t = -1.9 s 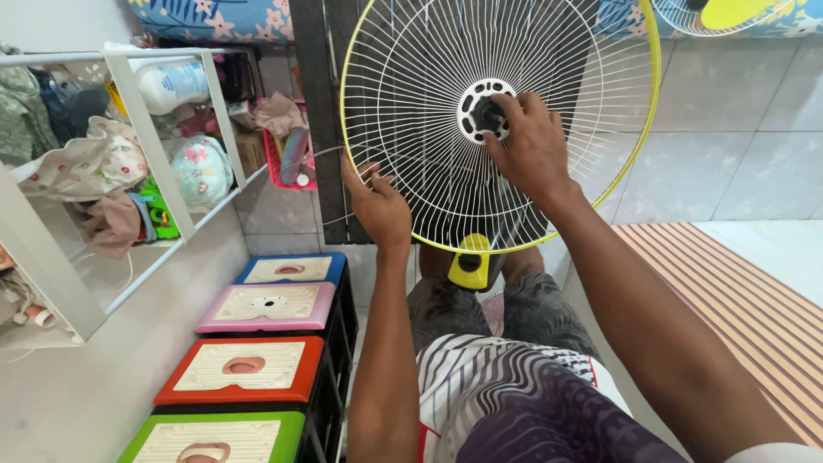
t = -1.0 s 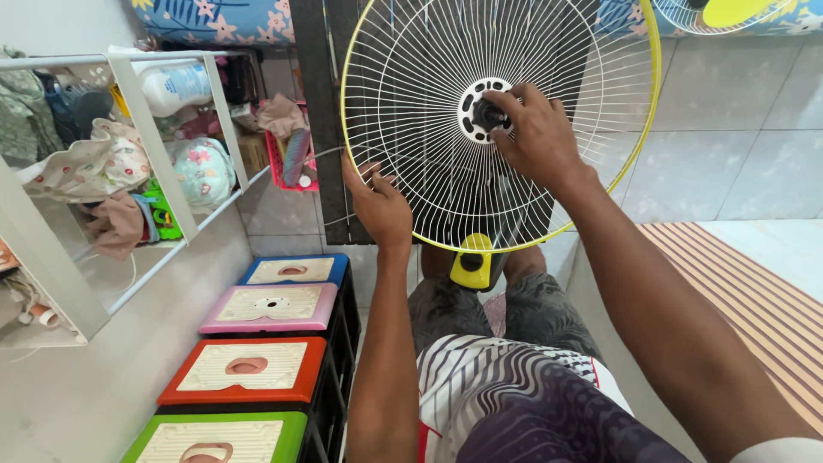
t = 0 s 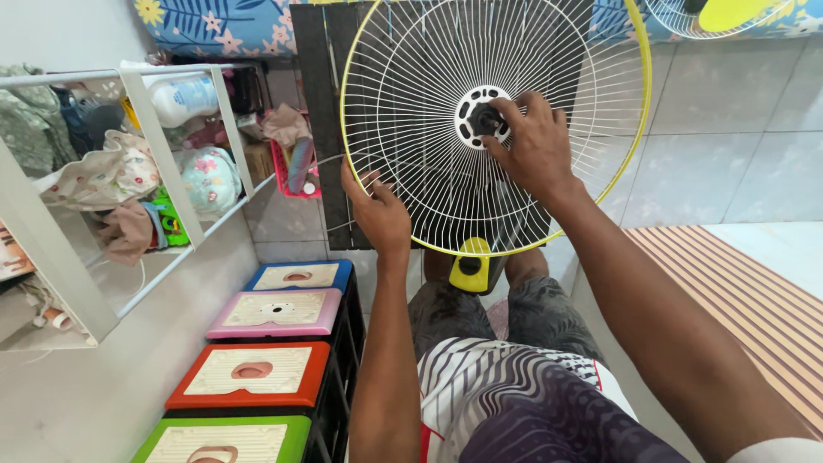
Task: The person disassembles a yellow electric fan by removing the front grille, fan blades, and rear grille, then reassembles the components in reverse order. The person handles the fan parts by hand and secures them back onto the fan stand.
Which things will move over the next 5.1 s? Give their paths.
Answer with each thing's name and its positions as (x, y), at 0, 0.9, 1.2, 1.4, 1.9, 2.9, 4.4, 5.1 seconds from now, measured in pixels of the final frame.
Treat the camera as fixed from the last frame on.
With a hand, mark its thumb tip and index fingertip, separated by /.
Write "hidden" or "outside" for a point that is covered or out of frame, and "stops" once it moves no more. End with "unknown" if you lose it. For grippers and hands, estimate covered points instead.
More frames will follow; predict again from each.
fan body with yellow-rimmed rear grille: (489, 120) (476, 117) (464, 109) stops
yellow three-blade fan propeller: (733, 10) (733, 10) (733, 10) (733, 10) (733, 10) outside (745, 141) (627, 128)
left hand: (376, 180)/(342, 155) (402, 184)/(347, 164) (553, 184)/(521, 143) (669, 180)/(657, 126) (786, 77)/(784, 27) outside (528, 202)/(518, 183) (429, 214)/(426, 208)
right hand: (486, 143)/(496, 101) (577, 161)/(593, 129) (628, 159)/(646, 129) (694, 145)/(711, 117) (770, 58)/(768, 49) outside (724, 131)/(649, 131) (599, 142)/(604, 77)

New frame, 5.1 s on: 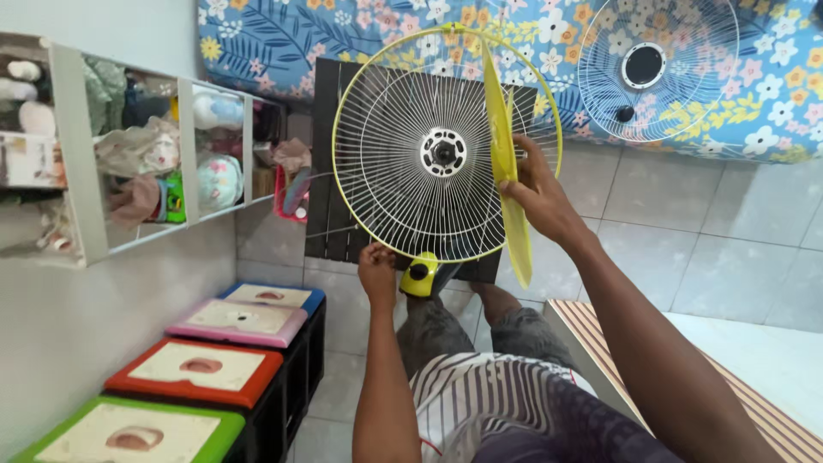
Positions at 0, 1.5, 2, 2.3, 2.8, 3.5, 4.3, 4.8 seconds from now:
fan body with yellow-rimmed rear grille: (444, 154) (463, 131) (551, 148) (646, 205) outside outside outside outside
yellow three-blade fan propeller: (505, 165) (532, 170) (649, 208) (750, 250) (766, 278) (763, 262) (738, 283) (736, 301)
left hand: (383, 247)/(382, 241) (444, 191)/(449, 184) (476, 214)/(482, 204) (497, 219)/(501, 205) (570, 258)/(555, 216) (579, 268)/(569, 224) (578, 286)/(546, 223) (579, 298)/(548, 234)
right hand: (505, 186)/(512, 139) (518, 192)/(517, 180) (655, 244)/(633, 218) (735, 296)/(805, 219) (731, 324)/outside (762, 333)/outside (766, 335)/outside (728, 347)/(797, 286)

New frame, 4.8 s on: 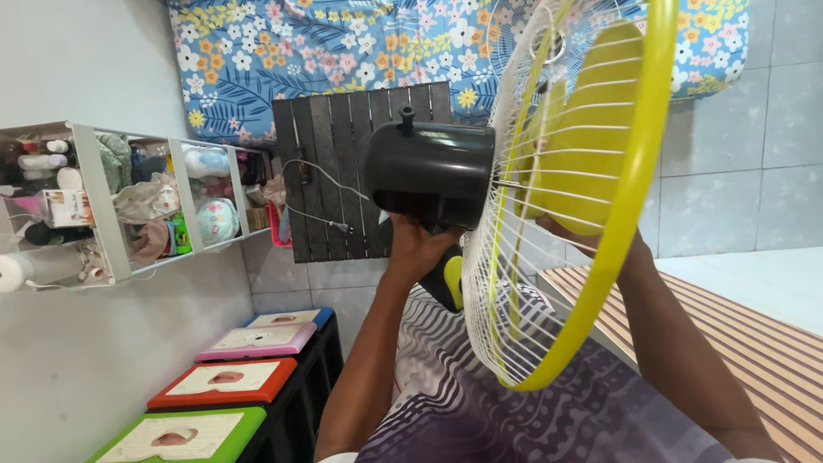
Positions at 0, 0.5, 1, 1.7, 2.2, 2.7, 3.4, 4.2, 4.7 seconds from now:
fan body with yellow-rimmed rear grille: (514, 188) (512, 191) (506, 201) (514, 200) (443, 175) (430, 180) (408, 172) stops
yellow three-blade fan propeller: (547, 188) (542, 188) (534, 200) (535, 196) (468, 169) (437, 183) (405, 169) (410, 175) (401, 173)
left hand: (463, 225)/(428, 181) (467, 229)/(439, 191) (457, 237)/(454, 214) (458, 235)/(449, 212) (411, 212)/(414, 202) (381, 198)/(384, 192) (357, 173)/(359, 166) (353, 176)/(355, 168) (341, 226)/(346, 217)
right hand: (538, 219)/(555, 158) (541, 229)/(557, 172) (513, 240)/(521, 174) (513, 224)/(517, 186) (449, 190)/(476, 155) (414, 180)/(438, 170) (380, 182)/(388, 147) (385, 183)/(394, 138) (379, 182)/(390, 134)

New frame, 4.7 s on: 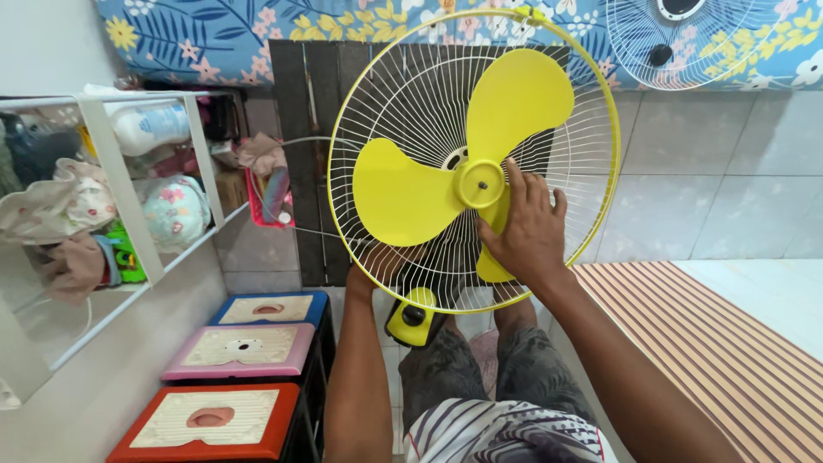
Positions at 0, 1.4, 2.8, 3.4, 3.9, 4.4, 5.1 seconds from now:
fan body with yellow-rimmed rear grille: (465, 167) (458, 186) stops
yellow three-blade fan propeller: (481, 184) (469, 176) (417, 178) (417, 178) (417, 178) (417, 178) (454, 196)
black round blade cap: (660, 55) (660, 55) (654, 45) (697, 45) (664, 174) (502, 251) (463, 202)
left hand: (389, 239)/(393, 224) (491, 211)/(466, 164) (675, 62)/(662, 45) (723, 57)/(698, 30) (702, 190)/(684, 146) (523, 256)/(504, 243) (479, 215)/(459, 196)
right hand: (480, 223)/(513, 161) (495, 231)/(542, 166) (663, 54)/(676, 35) (712, 48)/(733, 21) (685, 196)/(706, 151) (521, 275)/(513, 244) (480, 207)/(478, 186)

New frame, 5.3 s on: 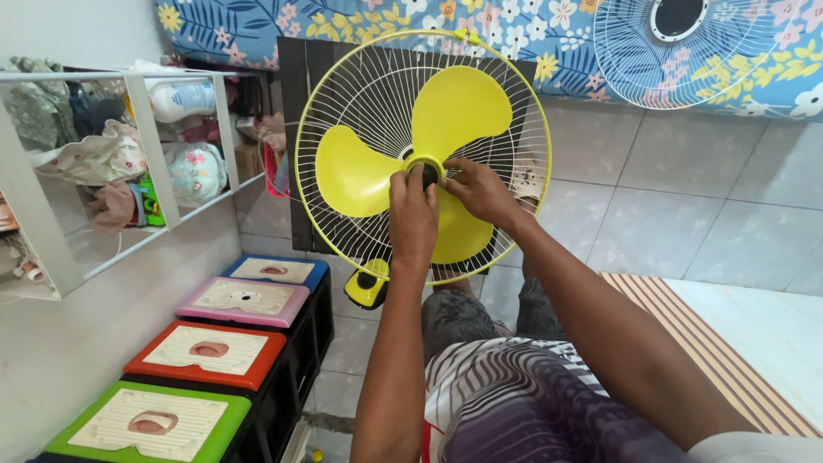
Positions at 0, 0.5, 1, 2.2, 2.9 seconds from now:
left hand: (433, 187)/(419, 164) (434, 185)/(420, 158) (429, 192)/(424, 167) (411, 197)/(417, 175) (402, 209)/(407, 175)

